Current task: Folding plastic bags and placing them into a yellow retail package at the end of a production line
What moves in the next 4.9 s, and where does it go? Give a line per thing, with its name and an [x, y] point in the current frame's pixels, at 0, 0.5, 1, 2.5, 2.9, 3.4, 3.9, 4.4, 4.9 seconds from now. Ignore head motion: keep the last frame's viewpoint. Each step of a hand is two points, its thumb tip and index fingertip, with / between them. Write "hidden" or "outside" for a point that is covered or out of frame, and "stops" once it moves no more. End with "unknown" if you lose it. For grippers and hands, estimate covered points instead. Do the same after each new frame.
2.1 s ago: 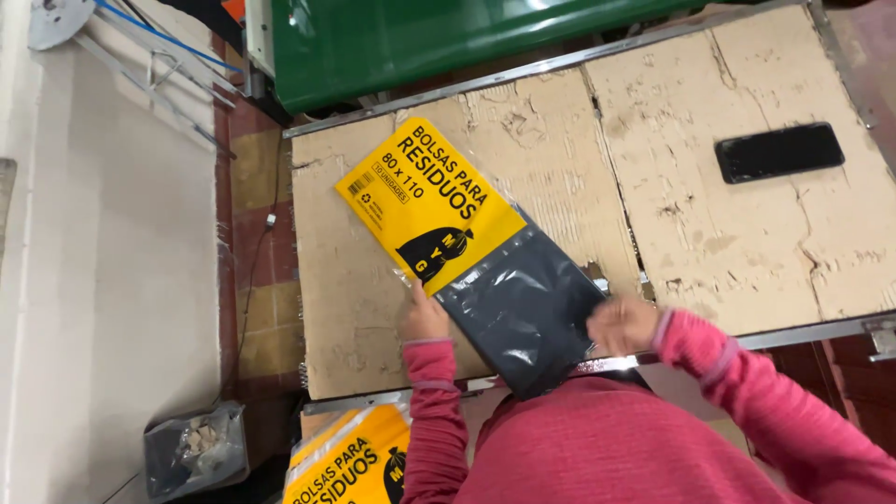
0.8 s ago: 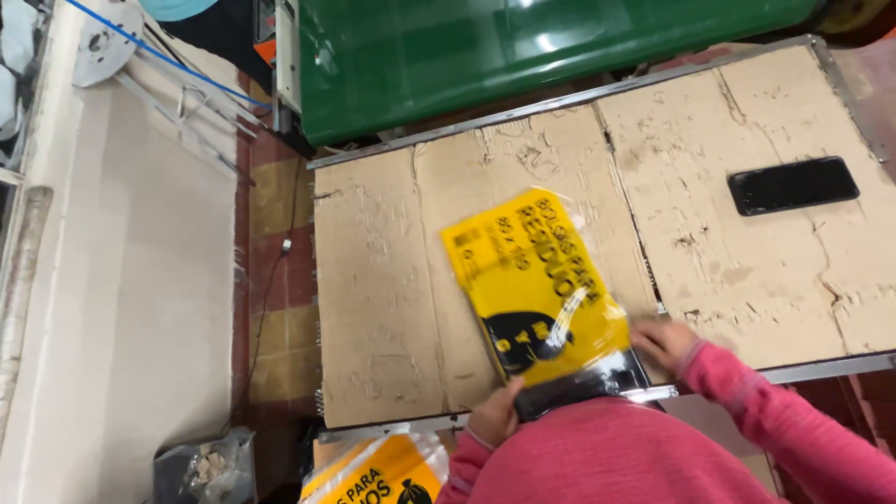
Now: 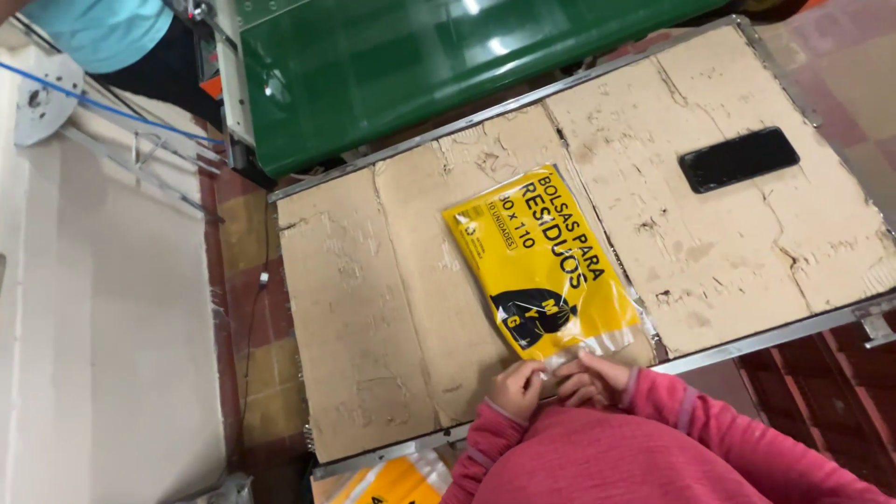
yellow retail package: [543, 266] [555, 287] [566, 310] outside hidden hidden hidden hidden hidden
bundle of black plastic bags: hidden hidden hidden hidden outside outside [373, 78] [415, 295] [452, 311]
left hand: [536, 374]/[546, 371] [592, 410]/[600, 407] [639, 451]/[652, 443] [703, 367]/[715, 373] [584, 264]/[585, 272] [445, 166]/[450, 172] [430, 177]/[429, 188] [529, 444]/[534, 462] [433, 318]/[432, 296]
right hand: [580, 346]/[556, 374] [614, 356]/[608, 388] [621, 340]/[626, 334] outside [862, 369]/[862, 378] unknown

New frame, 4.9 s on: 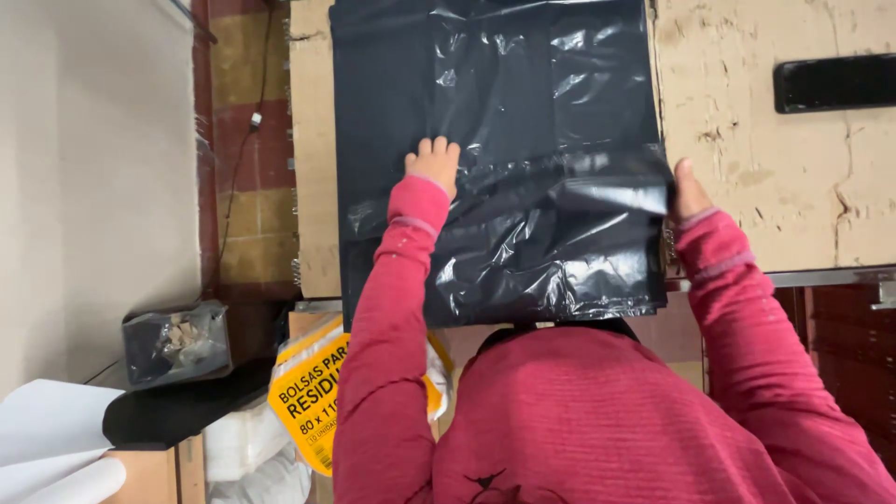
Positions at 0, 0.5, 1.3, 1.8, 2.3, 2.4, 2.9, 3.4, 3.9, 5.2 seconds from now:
bundle of black plastic bags: [497, 154] [498, 180] [606, 255] hidden [608, 10] [616, 21] [634, 4] [646, 31] [627, 27] [645, 31]
left hand: [448, 184]/[452, 159] [422, 254]/[428, 247] [352, 360]/[356, 329] [280, 350]/[305, 332] [394, 119]/[401, 135] [403, 155]/[381, 167] [400, 239]/[385, 238] [549, 120]/[538, 71] [442, 34]/[472, 39] [400, 40]/[395, 35]
right hand: [672, 155]/[669, 179] [665, 198]/[663, 241] [713, 229]/[688, 219] outside/[886, 250] outside [693, 41]/[698, 45] [727, 186]/[734, 186] [679, 32]/[718, 11] outside outside

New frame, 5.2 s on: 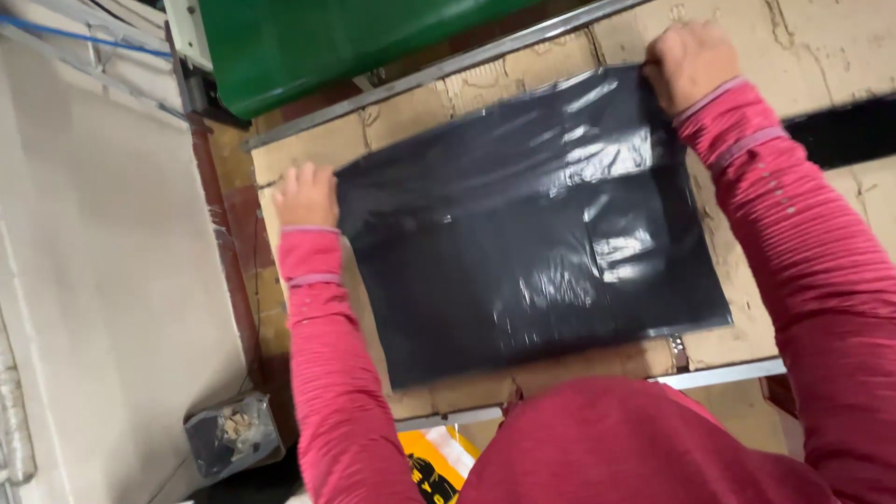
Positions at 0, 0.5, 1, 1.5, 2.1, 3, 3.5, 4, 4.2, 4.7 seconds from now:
bundle of black plastic bags: [529, 231] [530, 270] [532, 271] [531, 264] [594, 265] [550, 348] [566, 298] [563, 315] [571, 323] [634, 350]
yellow retail package: [434, 465] [434, 465] [434, 465] [434, 465] [434, 465] [434, 465] outside [341, 493] [299, 436] [414, 286]
left hand: [333, 180]/[327, 176] [367, 364]/[382, 345] [540, 300]/[525, 248] [442, 343]/[441, 324] [496, 281]/[495, 280] [480, 437]/[470, 430] [423, 456]/[423, 458] [321, 495]/[322, 489] [351, 392]/[355, 395] [503, 297]/[484, 293]
right hand: [645, 66]/[653, 62] [693, 295]/[686, 292] [509, 268]/[525, 221] [522, 326]/[526, 270] [608, 317]/[604, 305] [608, 281]/[607, 266] [595, 280]/[599, 264] [609, 301]/[606, 283] [629, 314]/[631, 302] [704, 355]/[703, 339]

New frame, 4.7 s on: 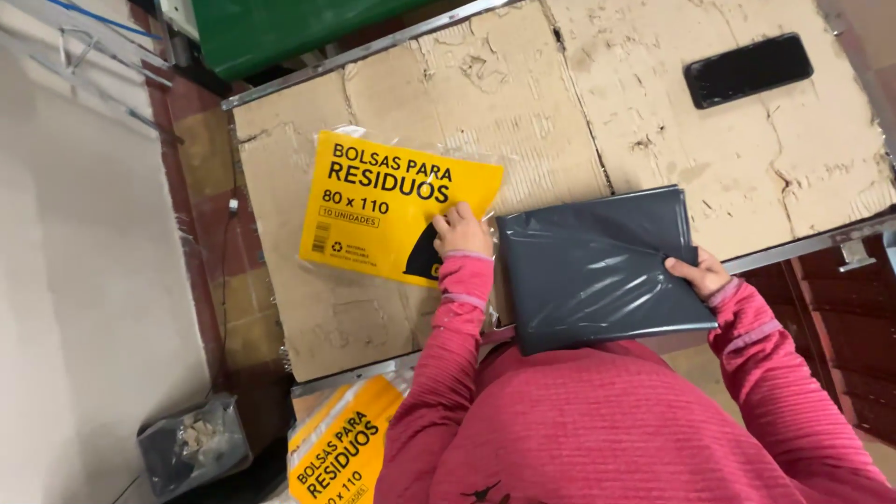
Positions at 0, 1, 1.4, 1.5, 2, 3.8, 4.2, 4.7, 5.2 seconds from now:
bundle of black plastic bags: [605, 270] [485, 267] [525, 312] hidden hidden hidden hidden hidden hidden
yellow retail package: [399, 210] [363, 186] [466, 233] [485, 240] [504, 185] outside hidden hidden hidden
left hand: [483, 221]/[465, 216] [394, 286]/[382, 276] [493, 346]/[478, 323] [482, 350]/[480, 327] [509, 295]/[519, 281] unknown
right hand: [666, 260]/[664, 250] [478, 182]/[483, 175] [572, 251]/[570, 244] [585, 267]/[584, 269] [566, 270]/[545, 278] outside [772, 201]/[769, 209] [628, 175]/[650, 146] [628, 177]/[645, 149]

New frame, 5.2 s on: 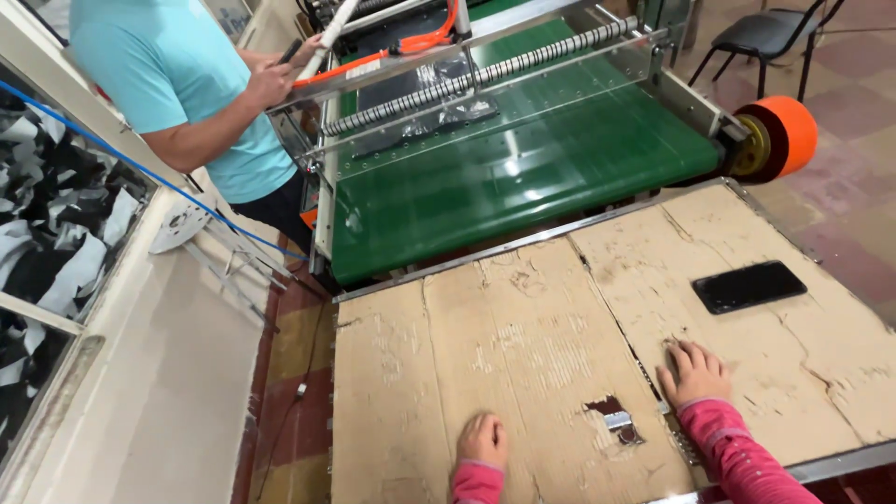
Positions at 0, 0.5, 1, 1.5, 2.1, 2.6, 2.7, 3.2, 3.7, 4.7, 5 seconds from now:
bundle of black plastic bags: [420, 98] [420, 98] [420, 98] [420, 98] [458, 167] [496, 224] [491, 247] [494, 251] [479, 283] [487, 267] [487, 256]
left hand: [499, 424]/[499, 426] [500, 400]/[496, 410] [481, 290]/[483, 295] [457, 254]/[466, 258] [446, 317]/[454, 339] [374, 413]/[375, 426] [385, 331]/[387, 342] [412, 460]/[393, 482] outside [517, 328]/[497, 304] [515, 329]/[499, 305]
right hand: [659, 365]/[671, 341] [658, 360]/[667, 338] [667, 366]/[676, 342] [663, 365]/[672, 343] [620, 338]/[624, 302] [715, 460]/[706, 453] [709, 409]/[703, 409] [642, 358]/[650, 356] [675, 403]/[686, 401] [553, 235]/[571, 234] [543, 248]/[548, 217]

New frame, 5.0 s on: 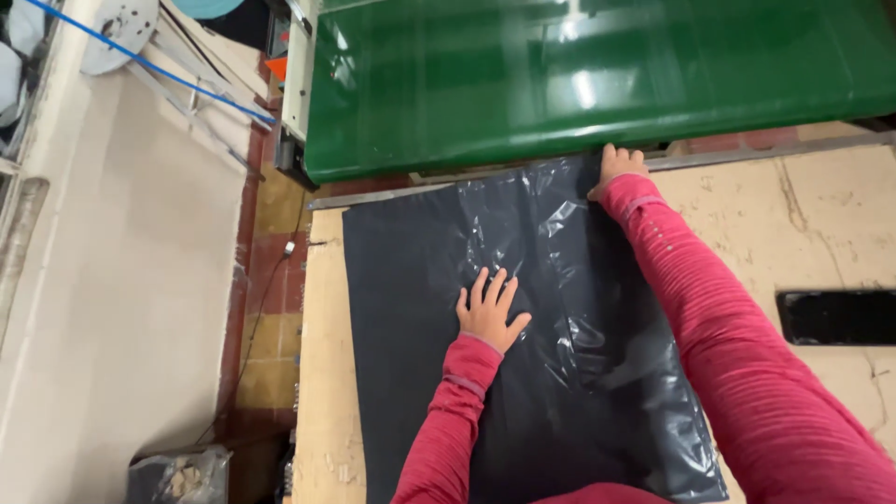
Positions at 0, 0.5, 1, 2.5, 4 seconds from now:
bundle of black plastic bags: [525, 336] [522, 367] [525, 378] [531, 419] [548, 424]
left hand: [528, 314]/[515, 279] [350, 267]/[388, 266] [365, 290]/[350, 287] [385, 466]/[392, 457] [453, 468]/[449, 465]
right hand: [589, 193]/[609, 148] [635, 238]/[637, 227] [663, 272]/[668, 278] [697, 427]/[697, 422] [494, 477]/[489, 428]

